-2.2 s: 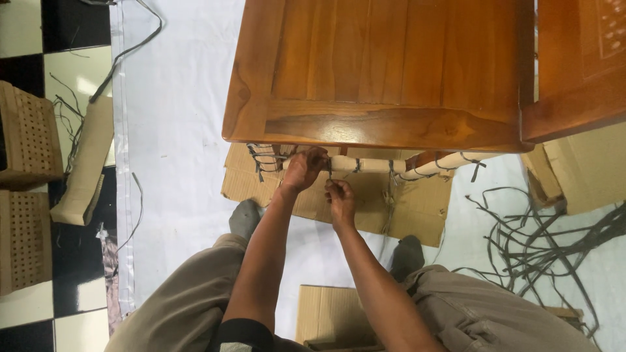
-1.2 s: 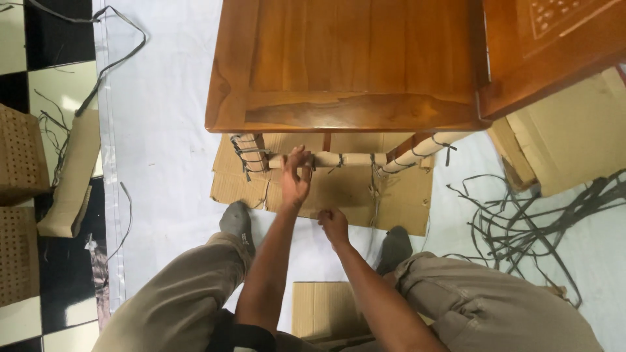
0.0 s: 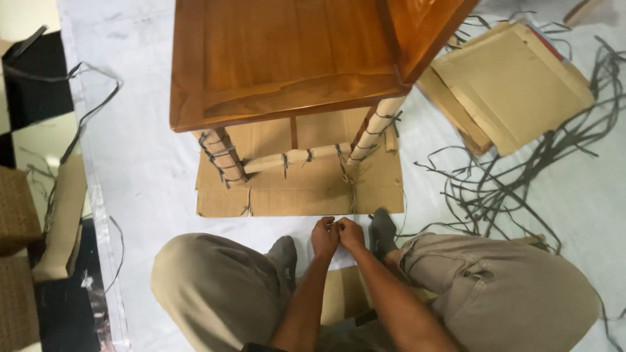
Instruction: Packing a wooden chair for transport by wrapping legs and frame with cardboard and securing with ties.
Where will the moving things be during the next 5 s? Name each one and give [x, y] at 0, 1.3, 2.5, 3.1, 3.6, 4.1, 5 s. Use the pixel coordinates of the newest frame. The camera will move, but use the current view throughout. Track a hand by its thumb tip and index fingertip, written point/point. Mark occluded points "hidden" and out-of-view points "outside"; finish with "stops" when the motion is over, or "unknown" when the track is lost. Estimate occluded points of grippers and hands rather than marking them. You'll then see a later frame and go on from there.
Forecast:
wooden chair: [291, 47] [291, 47] [291, 47] [291, 47] [291, 47] [291, 47] [282, 19]
flat cardboard base sheet: [299, 174] [299, 174] [299, 174] [299, 174] [299, 174] [299, 174] [290, 153]
black tie strip: hidden [403, 214] [302, 187] [300, 193] [294, 184] [357, 145] [361, 115]
left hand: [334, 223]/[334, 219] [365, 230]/[365, 227] [307, 214]/[308, 215] [273, 177]/[273, 164] [254, 151]/[256, 137] [244, 159]/[240, 153] [228, 132]/[204, 126]
right hand: [338, 226]/[336, 225] [396, 226]/[402, 219] [301, 189]/[300, 194] [301, 194]/[300, 197] [297, 190]/[296, 192] [353, 137]/[357, 141] [367, 107]/[378, 110]

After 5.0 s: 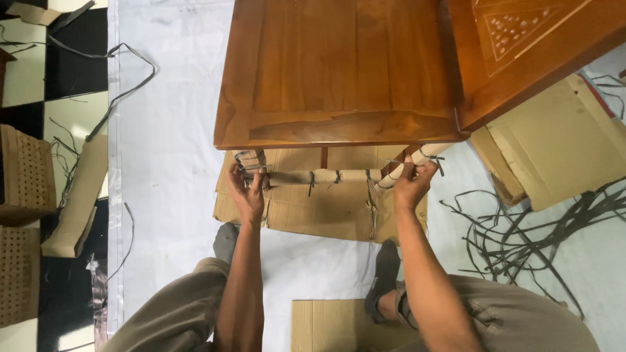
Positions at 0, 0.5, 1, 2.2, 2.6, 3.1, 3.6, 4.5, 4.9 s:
wooden chair: [344, 70] [356, 65] [362, 61] [337, 53] stops
flat cardboard base sheet: [323, 194] [330, 189] [339, 187] [330, 159] stops
black tie strip: [403, 164] [412, 152] [418, 141] [320, 224] [316, 232] [314, 232] [313, 232] [313, 192] [311, 179]
left hand: [265, 169]/[242, 159] [283, 169]/[255, 150] [297, 173]/[271, 154] [310, 190]/[312, 173] [313, 193]/[312, 176] [312, 186]/[308, 176] [314, 186]/[310, 185] [310, 178]/[310, 173] [308, 176]/[310, 172]
right hand: [410, 158]/[422, 163] [420, 149]/[432, 153] [427, 141]/[442, 142] [317, 196]/[312, 195] [318, 190]/[314, 191] [317, 190]/[316, 195] [317, 190]/[315, 193] [314, 194]/[312, 190] [314, 184]/[314, 186]

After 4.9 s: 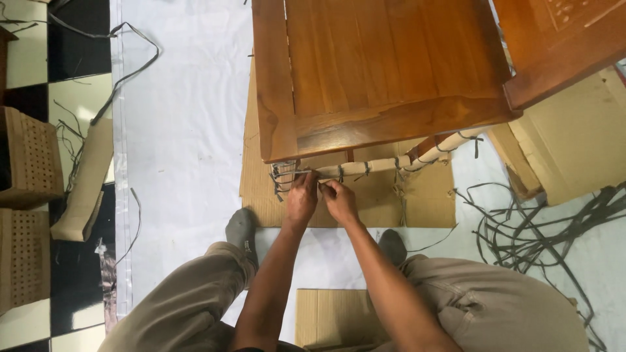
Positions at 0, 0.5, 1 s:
right hand: [322, 189]/[322, 191] [320, 161]/[319, 164] [334, 148]/[328, 156]

